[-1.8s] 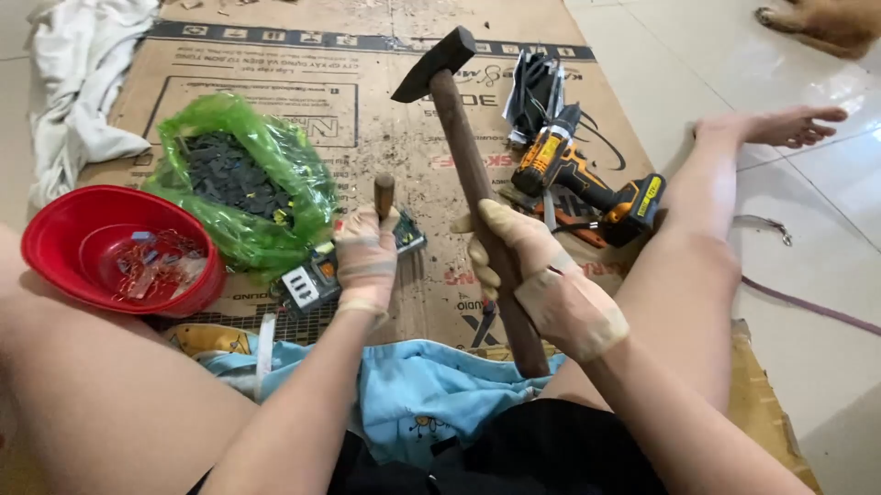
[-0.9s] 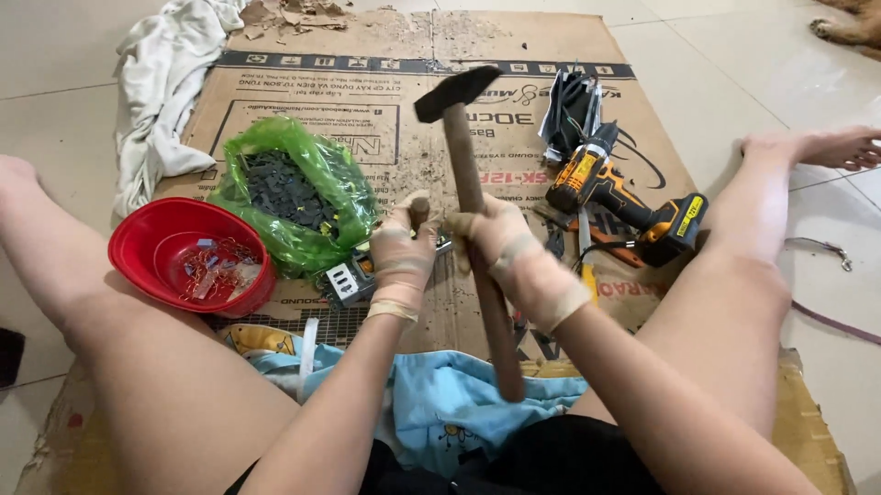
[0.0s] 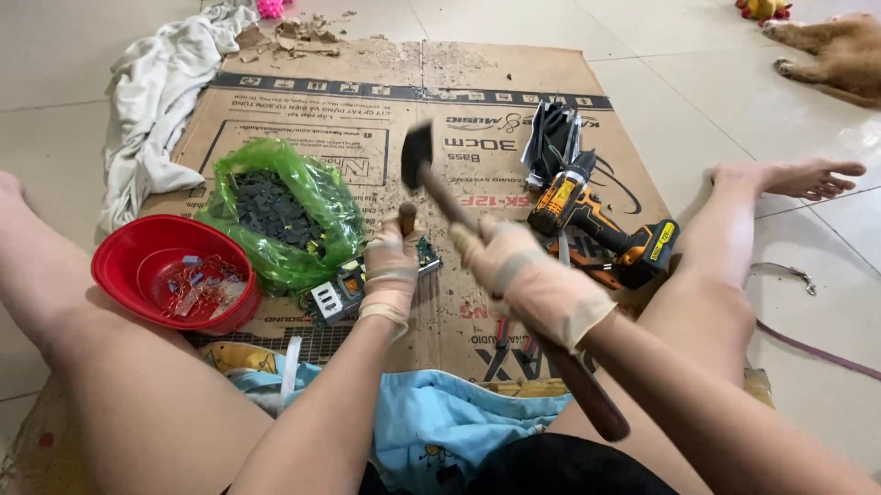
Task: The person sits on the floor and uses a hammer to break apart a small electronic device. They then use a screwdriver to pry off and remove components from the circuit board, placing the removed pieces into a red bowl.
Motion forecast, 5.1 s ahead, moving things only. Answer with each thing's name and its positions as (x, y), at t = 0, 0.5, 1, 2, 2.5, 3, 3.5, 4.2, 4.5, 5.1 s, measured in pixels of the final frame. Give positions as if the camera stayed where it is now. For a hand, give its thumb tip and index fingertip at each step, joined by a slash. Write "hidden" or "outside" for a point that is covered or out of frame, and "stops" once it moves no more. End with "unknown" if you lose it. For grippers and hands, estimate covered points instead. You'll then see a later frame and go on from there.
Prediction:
wooden-handled hammer: (493, 261) (479, 195) (484, 281) (478, 288) (493, 222) (477, 287) (473, 257) (439, 291) (460, 184) (438, 167)
wooden-handled screwdriver: (406, 231) (408, 232) (401, 232) (401, 236) (396, 233) (386, 234) (388, 237) (384, 243) stops
left hand: (416, 233)/(403, 229) (414, 241)/(403, 236) (415, 238)/(397, 240) (412, 242)/(399, 249) (405, 244)/(392, 237) (402, 239)/(386, 239) (401, 242)/(386, 237) (403, 244)/(384, 244) (400, 244)/(385, 246) (393, 246)/(380, 244)
right hand: (446, 237)/(457, 244) (454, 185)/(458, 203) (430, 265)/(459, 278) (426, 281)/(446, 295) (457, 199)/(468, 195) (439, 264)/(440, 258) (433, 217)/(438, 230) (398, 248)/(426, 264) (419, 162)/(444, 190) (395, 160)/(426, 185)

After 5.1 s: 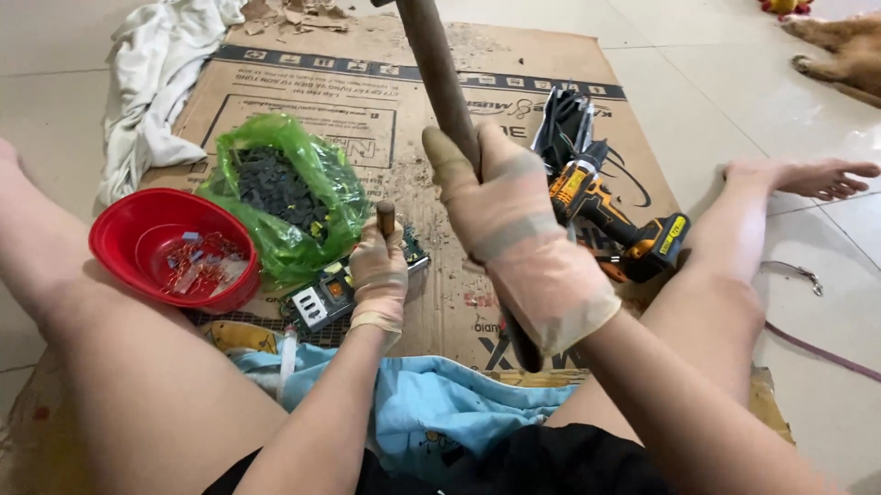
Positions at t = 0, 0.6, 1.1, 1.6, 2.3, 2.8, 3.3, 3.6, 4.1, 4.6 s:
wooden-handled hammer: (465, 144) (473, 277) (492, 261) (485, 212) (546, 263) (506, 279) stops
wooden-handled screwdriver: (385, 228) (383, 225) (385, 225) (382, 226) (400, 232) (389, 226) (408, 281) (429, 297) (435, 257) (455, 263)
circuit board with metal frame: (357, 282) (357, 282) (357, 282) (357, 282) (360, 280) (320, 295) (320, 277) (341, 274) (355, 283) (346, 274)
left hand: (398, 228)/(385, 225) (397, 229)/(384, 227) (401, 231)/(384, 227) (396, 233)/(384, 229) (405, 277)/(375, 237) (400, 304)/(358, 254) (390, 293)/(352, 257) (399, 295)/(352, 256) (391, 308)/(358, 264) (393, 316)/(359, 272)
right hand: (411, 137)/(441, 166) (434, 262)/(448, 275) (427, 235)/(450, 254) (445, 170)/(443, 187) (503, 229)/(521, 250) (363, 201)/(385, 209) (409, 294)/(411, 292) (416, 298)/(437, 319) (412, 257)/(427, 249) (388, 275)/(391, 260)

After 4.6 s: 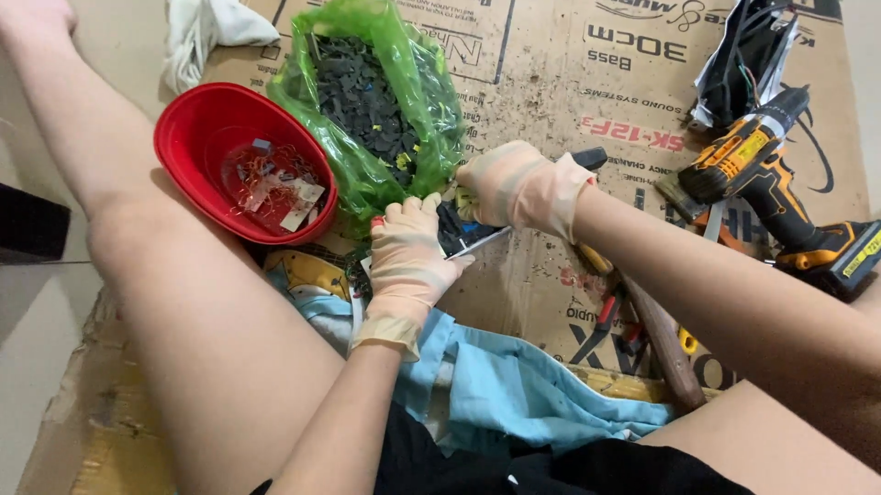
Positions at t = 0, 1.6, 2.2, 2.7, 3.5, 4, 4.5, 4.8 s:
circuit board with metal frame: (435, 239) (435, 224) (432, 224) (466, 200) (486, 197) stops
small yellow transformer: (465, 201) (504, 157) (521, 156) (586, 228) (533, 255) stops
left hand: (468, 260)/(433, 199) (478, 253)/(427, 186) (472, 254)/(423, 192) (504, 229)/(476, 164) (515, 277)/(531, 242) (525, 260)/(513, 251) (506, 243)/(509, 259) (544, 280)/(520, 252)
right hand: (469, 211)/(473, 190) (567, 128)/(565, 147) (505, 181)/(526, 153) (623, 225)/(578, 213) (545, 276)/(540, 259) (547, 275)/(545, 263) stops

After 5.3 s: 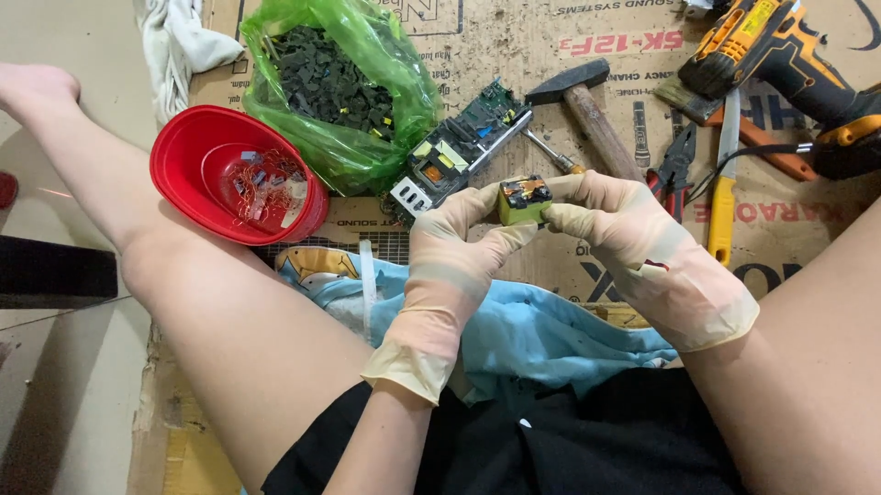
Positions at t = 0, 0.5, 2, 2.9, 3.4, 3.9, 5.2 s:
wooden-handled hammer: (619, 165) (619, 165) (619, 165) (619, 165) (619, 165) (639, 150) (730, 155)
wooden-handled screwdriver: (563, 164) (563, 164) (563, 164) (563, 164) (563, 164) (563, 164) (466, 120)
small yellow transformer: (523, 201) (508, 205) (510, 200) (525, 202) (537, 187) (523, 173) (546, 157)
left hand: (545, 230)/(515, 189) (508, 233)/(496, 184) (511, 217)/(493, 197) (539, 227)/(518, 198) (531, 206)/(530, 171) (527, 196)/(509, 156) (502, 94)/(470, 76)
right hand: (538, 221)/(538, 193) (529, 207)/(538, 185) (578, 166)/(559, 171) (557, 176)/(557, 184) (600, 154)/(590, 136) (614, 186)/(639, 168) (622, 118)/(623, 146)

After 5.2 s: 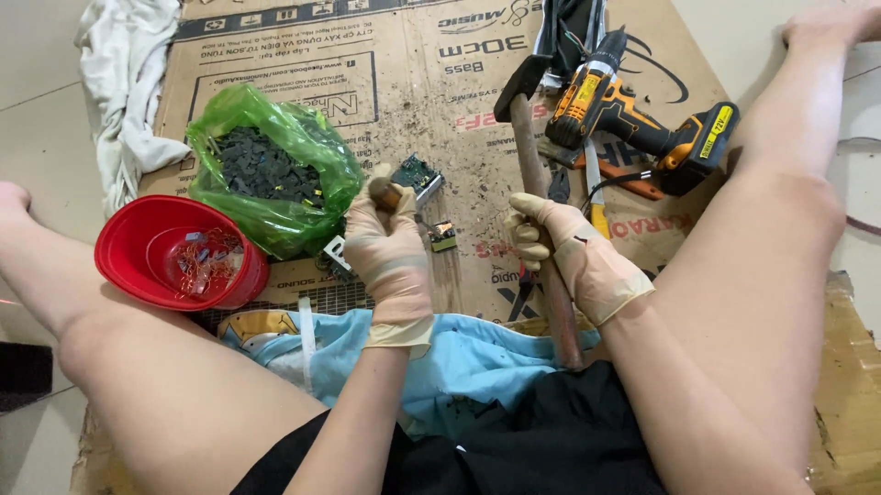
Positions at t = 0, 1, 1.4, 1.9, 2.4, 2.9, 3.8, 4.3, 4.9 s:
wooden-handled hammer: (540, 213) (570, 206) (557, 202) (550, 199) (541, 236) (536, 242) stops
wooden-handled screwdriver: (390, 203) (420, 232) (422, 215) (389, 208) (442, 255) (400, 256) (411, 241) stops
small yellow transformer: (442, 237) (442, 237) (442, 237) (442, 237) (442, 237) (458, 240) (455, 284) (486, 253) (480, 255)
left hand: (417, 184)/(392, 172) (446, 227)/(423, 215) (447, 206)/(431, 197) (407, 188)/(388, 186) (459, 271)/(462, 253) (426, 256)/(408, 235) (438, 242)/(453, 242) (440, 252)/(458, 259) (452, 261)/(464, 265)
right hand: (510, 196)/(516, 216) (532, 185)/(532, 201) (522, 190)/(523, 201) (522, 201)/(521, 205) (487, 222)/(509, 217) (465, 237)/(486, 228) (504, 267)/(480, 246) (501, 276)/(503, 210) (474, 298)/(475, 228)

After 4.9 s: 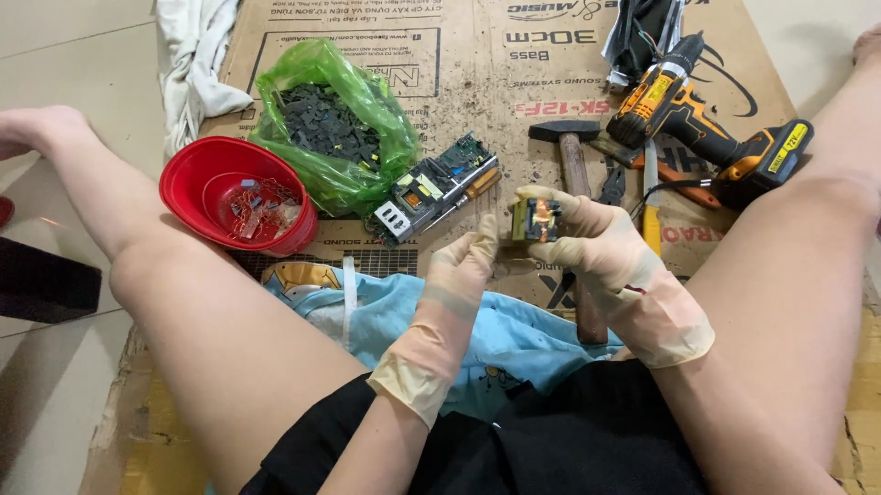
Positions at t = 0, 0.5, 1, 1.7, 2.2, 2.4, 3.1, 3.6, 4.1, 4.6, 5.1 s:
wooden-handled screwdriver: (467, 194) (467, 194) (467, 194) (467, 194) (467, 194) (467, 194) (473, 196) (482, 200) (512, 159) (532, 181) (541, 199)
circuit board with metal frame: (434, 186) (434, 186) (434, 186) (434, 186) (434, 186) (434, 186) (431, 190) (432, 190) (432, 197) (450, 241) (457, 239)
small yellow transformer: (534, 220) (328, 210) (227, 215) stops
left hand: (493, 231)/(502, 238) (300, 192)/(335, 204) (344, 228)/(350, 231) (373, 234)/(377, 236) (447, 221)/(451, 221) (438, 227)/(444, 231) (433, 203)/(414, 188) (449, 209)/(413, 175) (450, 218)/(413, 182) (475, 272)/(450, 227) (478, 245)/(481, 215)
right hand: (519, 264)/(526, 198) (493, 275)/(495, 209) (522, 232)/(516, 231) (559, 238)/(556, 233) (549, 171)/(543, 170) (560, 195)/(550, 195) (484, 200)/(483, 199) (500, 231)/(508, 216) (553, 201)/(540, 206) (548, 228)/(546, 227) (555, 233)/(556, 236)

